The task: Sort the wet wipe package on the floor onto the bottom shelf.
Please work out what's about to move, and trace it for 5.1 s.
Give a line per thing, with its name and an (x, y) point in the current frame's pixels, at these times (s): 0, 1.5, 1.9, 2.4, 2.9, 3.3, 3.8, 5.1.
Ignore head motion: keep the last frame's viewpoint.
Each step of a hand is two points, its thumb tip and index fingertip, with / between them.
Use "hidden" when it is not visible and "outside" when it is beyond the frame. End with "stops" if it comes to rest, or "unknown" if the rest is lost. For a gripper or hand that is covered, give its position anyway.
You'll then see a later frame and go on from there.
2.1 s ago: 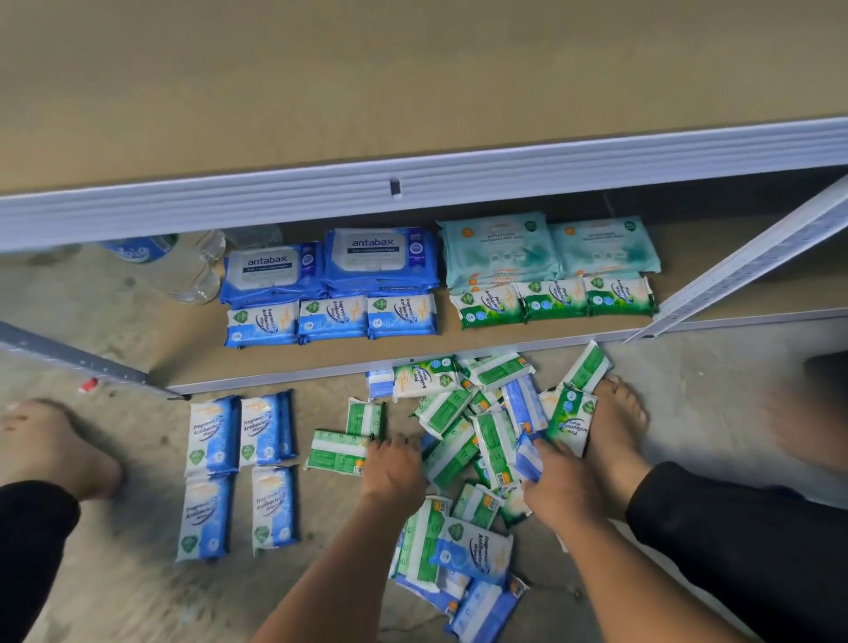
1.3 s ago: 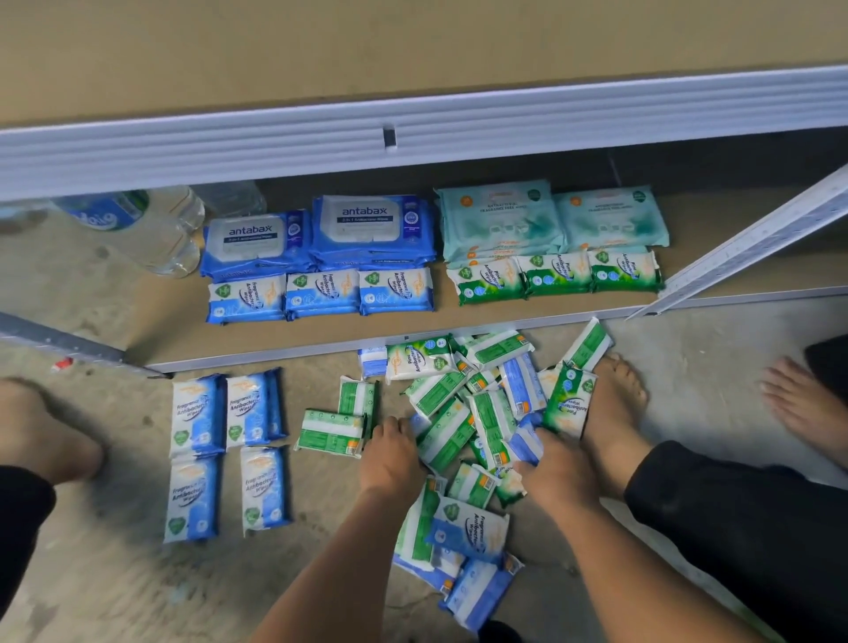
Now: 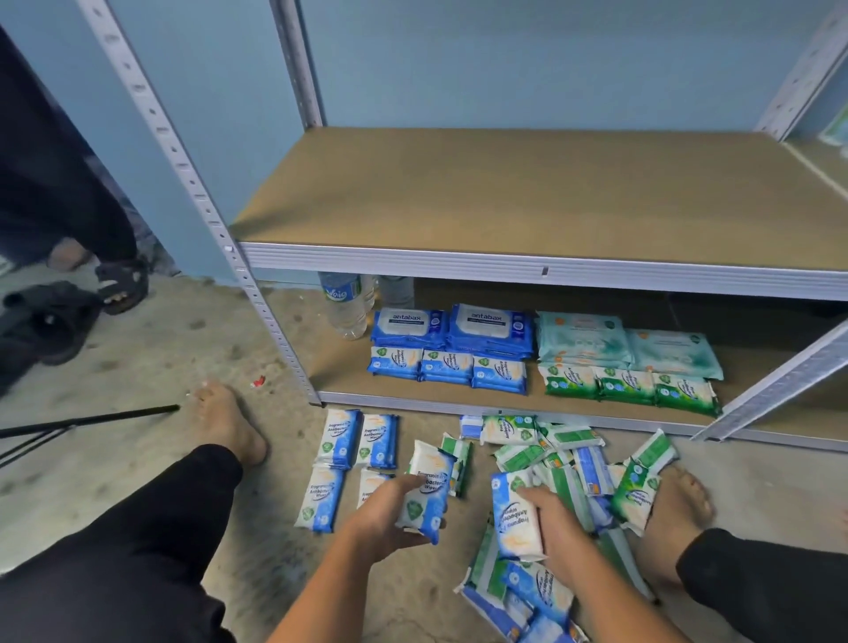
small blue wet wipe pack: (427, 491) (317, 489) (321, 496) stops
small blue wet wipe pack: (515, 514) (374, 504) (376, 507) (374, 504) (372, 501) stops
small blue wet wipe pack: (493, 609) (493, 609) (493, 609) (493, 609) (493, 609) (493, 609) (493, 609) (446, 506)
small blue wet wipe pack: (539, 589) (539, 589) (539, 589) (539, 589) (539, 589) (539, 589) (532, 585) (521, 507)
left hand: (427, 487)/(435, 496) (307, 488)/(313, 457) (308, 495)/(320, 462) (305, 496)/(307, 467) (379, 499)/(388, 483) (443, 592)/(447, 563) (461, 604)/(475, 542) (443, 468)/(448, 485)
right hand: (513, 497)/(508, 506) (365, 493)/(375, 465) (373, 495)/(384, 471) (373, 488)/(387, 469) (509, 535)/(503, 519) (564, 615)/(558, 569) (541, 602)/(555, 557) (517, 517)/(521, 503)

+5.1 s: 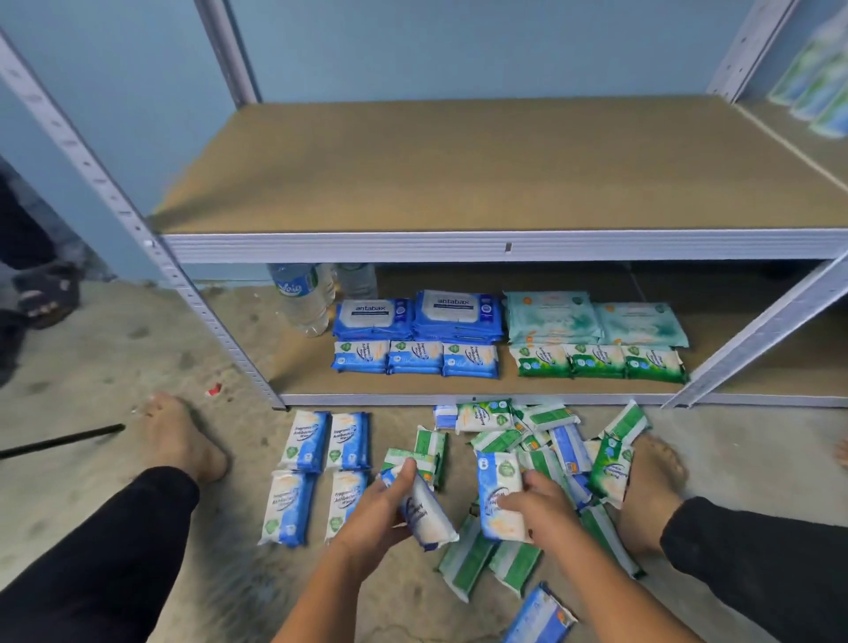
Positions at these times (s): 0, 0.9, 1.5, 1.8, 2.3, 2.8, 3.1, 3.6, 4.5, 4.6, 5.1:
small blue wet wipe pack: (421, 506) (425, 472) (414, 469) (420, 442) (462, 502) (392, 428) stops
small blue wet wipe pack: (501, 496) (518, 481) (485, 479) (484, 458) (487, 457) (441, 442) (421, 438) (427, 437) stops
left hand: (416, 467)/(423, 483) (429, 497)/(415, 434) (411, 455)/(404, 428) (421, 432)/(407, 409) (463, 493)/(458, 468) (392, 433)/(392, 401) (383, 434)/(388, 405) (391, 436)/(389, 406) (435, 473)/(432, 460) (446, 496)/(446, 479) (543, 621)/(526, 594)
right hand: (497, 509)/(500, 493) (528, 451)/(529, 451) (481, 473)/(498, 444) (479, 452)/(491, 425) (492, 450)/(494, 423) (447, 436)/(446, 411) (428, 431)/(425, 408) (436, 431)/(443, 409) (549, 486)/(542, 469) (581, 510)/(570, 497) (609, 546)/(600, 533)

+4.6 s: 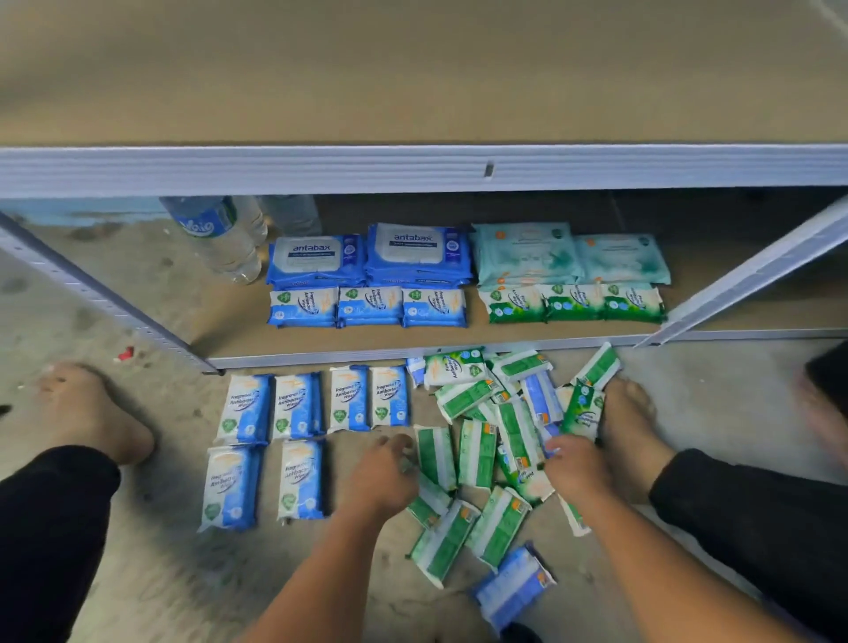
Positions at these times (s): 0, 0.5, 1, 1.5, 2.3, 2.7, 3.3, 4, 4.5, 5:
small blue wet wipe pack: (513, 587) (513, 587) (542, 560) (494, 469) (410, 452) (375, 442) (353, 419) (345, 385) stops
small blue wet wipe pack: (541, 398) (541, 398) (541, 398) (536, 386) (529, 435) (481, 440) (456, 417) (385, 384) stops
left hand: (411, 467)/(411, 446) (515, 581)/(497, 551) (543, 587)/(517, 540) (488, 474)/(490, 467) (393, 401)/(416, 418) (380, 404)/(356, 383) (361, 416)/(342, 382) (353, 385)/(335, 357) (353, 385)/(339, 353) (340, 391)/(339, 375)
right hand: (555, 469)/(543, 454) (581, 499)/(571, 485) (568, 438)/(565, 426) (528, 398)/(553, 389) (544, 429)/(528, 440) (485, 473)/(484, 426) (456, 391)/(462, 367) (386, 385)/(395, 357) stops

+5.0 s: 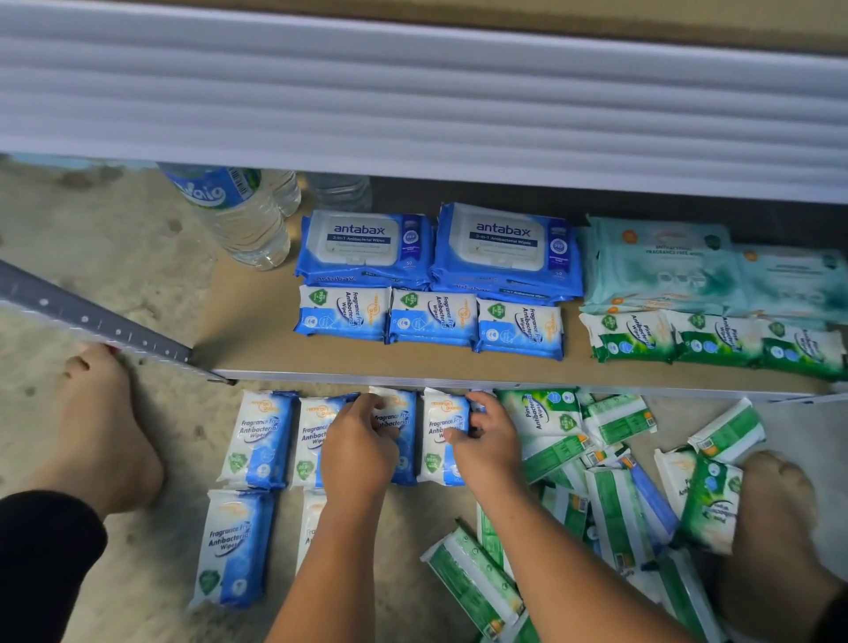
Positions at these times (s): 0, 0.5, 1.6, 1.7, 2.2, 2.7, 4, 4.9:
small blue wet wipe pack: hidden hidden hidden hidden hidden (565, 457) (405, 614) (399, 551)
small blue wet wipe pack: (652, 501) (652, 501) (641, 484) (640, 483) (635, 475) (685, 491) (556, 620) (478, 568)
left hand: (383, 429)/(383, 408) (379, 432)/(383, 410) (499, 427)/(506, 384) (500, 424)/(504, 392) (508, 430)/(499, 398) (569, 481)/(526, 476) (404, 603)/(367, 521) (385, 538)/(376, 487)
right hand: (451, 432)/(465, 396) (455, 426)/(480, 385) (652, 519)/(651, 474) (651, 523)/(652, 472) (650, 529)/(655, 477) (685, 523)/(691, 520) outside/(560, 573) (475, 576)/(493, 517)

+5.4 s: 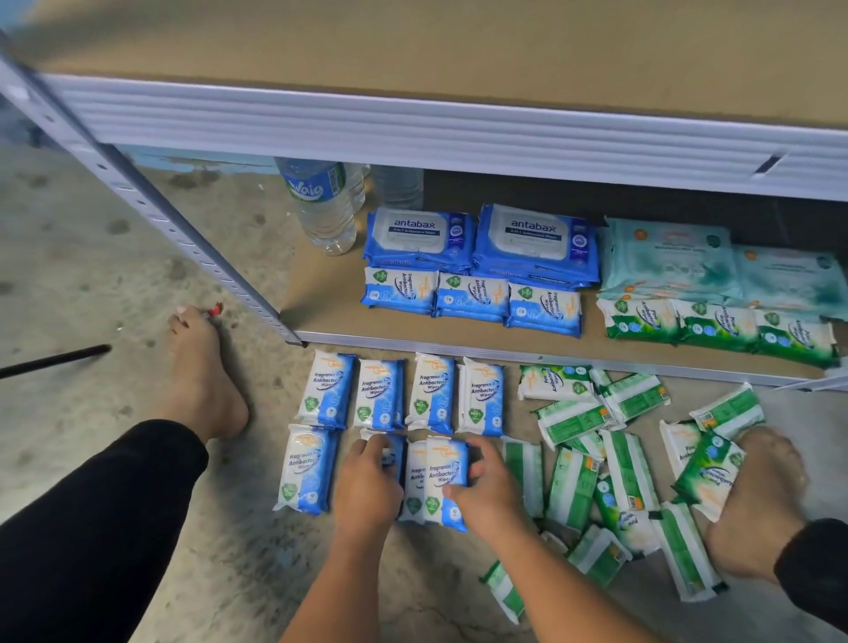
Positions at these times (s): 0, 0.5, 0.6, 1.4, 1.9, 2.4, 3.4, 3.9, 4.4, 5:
small blue wet wipe pack: (445, 483) (424, 484) (425, 483) (420, 474) stops
small green wet wipe pack: (555, 382) (555, 382) (555, 382) (555, 382) (547, 375) (567, 396) (577, 428) (567, 431) (561, 429) (604, 459)
small green wet wipe pack: (635, 396) (635, 396) (635, 396) (635, 396) (635, 396) (635, 396) (618, 432) (623, 439) (621, 436) (702, 468)
small green wet wipe pack: (727, 412) (727, 412) (727, 412) (727, 412) (732, 410) (685, 409) (671, 428) (682, 442) (681, 438) hidden
small green wet wipe pack: (709, 473) (709, 473) (709, 473) (711, 479) (713, 483) (702, 499) (765, 533) (765, 533) (765, 533) hidden
small green wet wipe pack: (575, 420) (575, 420) (575, 420) (575, 420) (591, 414) (585, 431) (589, 464) (577, 471) stops
small green wet wipe pack: (680, 444) (680, 444) (680, 444) (680, 444) (680, 444) (670, 468) (714, 452) (723, 472) (733, 471) (733, 471)
left hand: (383, 469)/(387, 446) (380, 471)/(387, 447) (381, 470)/(389, 448) (553, 421)/(540, 381) (601, 422)/(586, 371) (597, 416)/(572, 367) (575, 444)/(571, 402) (565, 451)/(558, 402) (562, 447)/(571, 401) (627, 457)/(603, 414)
right hand: (447, 492)/(460, 444) (433, 472)/(444, 438) (433, 471)/(444, 436) (703, 466)/(695, 450) (737, 439)/(740, 406) (677, 433)/(668, 422) (671, 479)/(630, 429) (629, 448)/(646, 434) (627, 473)/(647, 430) (708, 480)/(715, 463)

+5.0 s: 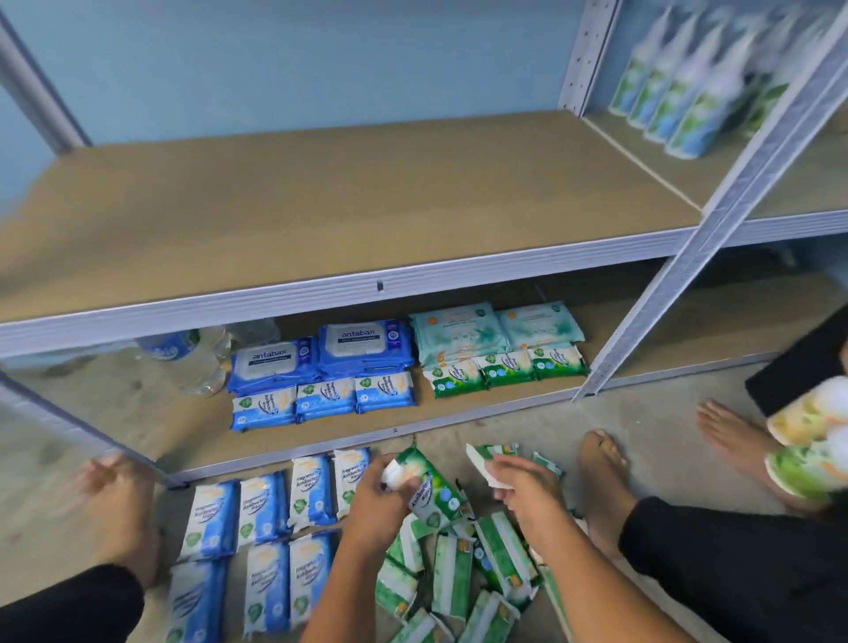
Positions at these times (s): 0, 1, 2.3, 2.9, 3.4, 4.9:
small green wet wipe pack: (424, 487) (440, 493) (452, 458) (453, 452) stops
small green wet wipe pack: (488, 468) (517, 476) (491, 455) (482, 449) stops
small green wet wipe pack: (446, 520) (446, 520) (446, 520) (446, 520) (451, 515) (435, 472)
small green wet wipe pack: (547, 468) (547, 468) (547, 468) (547, 468) (518, 466) (520, 483)
left hand: (420, 475)/(401, 450) (440, 486)/(424, 459) (453, 452)/(441, 430) (442, 448)/(434, 434) (442, 477)/(441, 460) (442, 492)/(422, 456)
right hand: (484, 474)/(490, 460) (513, 467)/(530, 444) (494, 452)/(491, 428) (487, 442)/(492, 419) (523, 460)/(528, 447) (519, 486)/(516, 488)

